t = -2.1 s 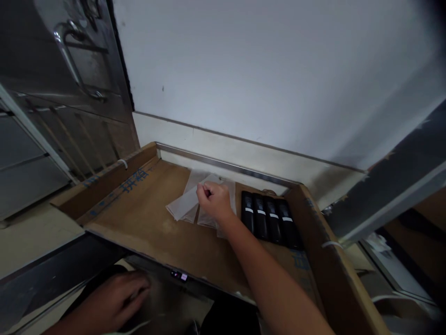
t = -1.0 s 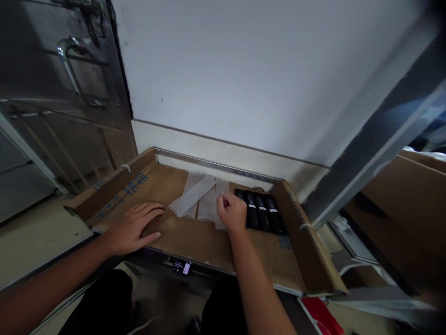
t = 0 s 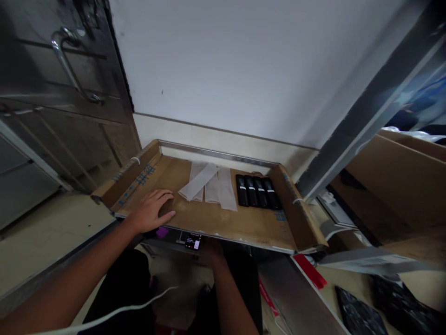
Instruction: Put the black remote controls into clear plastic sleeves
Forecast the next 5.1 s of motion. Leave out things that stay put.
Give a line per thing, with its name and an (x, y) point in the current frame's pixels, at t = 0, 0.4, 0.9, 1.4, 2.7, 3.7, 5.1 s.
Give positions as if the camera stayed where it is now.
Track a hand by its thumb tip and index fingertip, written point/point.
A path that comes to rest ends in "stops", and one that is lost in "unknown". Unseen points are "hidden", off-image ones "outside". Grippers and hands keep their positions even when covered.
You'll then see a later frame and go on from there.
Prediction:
black remote control with white label: (242, 190) (242, 190) (242, 190) (242, 190) (237, 191) (250, 186) (217, 205)
left hand: (173, 213)/(174, 200) (174, 209)/(173, 198) (183, 199)/(186, 191) (185, 195)/(185, 195) (184, 193)/(182, 195) (174, 187)/(173, 187) (193, 197)/(191, 198)
right hand: (202, 241)/(202, 237) (208, 240)/(205, 234) (239, 214)/(240, 210) (238, 198)/(242, 196) (233, 198)/(246, 200) (251, 191)/(248, 198) (234, 203)/(238, 213)

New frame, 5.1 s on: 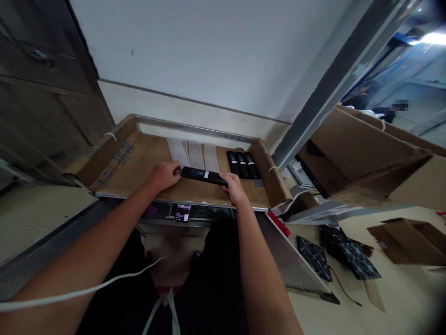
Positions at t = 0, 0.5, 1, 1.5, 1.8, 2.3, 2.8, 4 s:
black remote control with white label: (204, 176) (203, 176) (203, 173) (203, 174) (196, 175) (186, 169) (177, 162) (174, 170)
clear plastic sleeve: (179, 156) (179, 155) (174, 155) (163, 157) (160, 156) (176, 159) (175, 160) (174, 170)
right hand: (220, 173)/(223, 181) (218, 173)/(220, 180) (217, 172)/(217, 178) (215, 173)/(215, 180) (204, 177)/(208, 188) (191, 173)/(191, 184) (186, 174)/(185, 181) (186, 185)/(184, 178)

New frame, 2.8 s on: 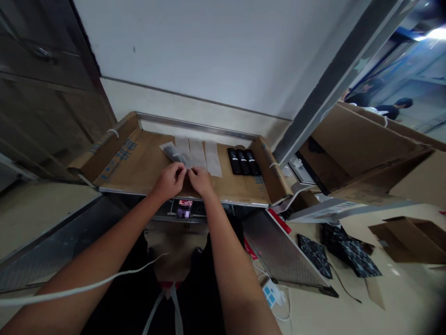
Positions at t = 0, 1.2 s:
black remote control with white label: (178, 158) (175, 167)
clear plastic sleeve: (176, 156) (175, 167)
right hand: (187, 170)/(186, 177) (187, 181)/(185, 174)

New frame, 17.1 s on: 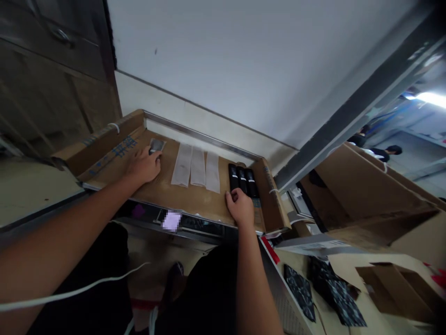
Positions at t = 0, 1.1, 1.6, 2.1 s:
black remote control with white label: (153, 152) (146, 147) stops
clear plastic sleeve: (154, 151) (147, 146) stops
left hand: (159, 160)/(160, 154) (149, 153)/(145, 144) (144, 154)/(139, 149) (144, 153)/(140, 149)
right hand: (228, 192)/(230, 196) (229, 192)/(236, 186) (229, 187)/(239, 191) (228, 189)/(240, 193)

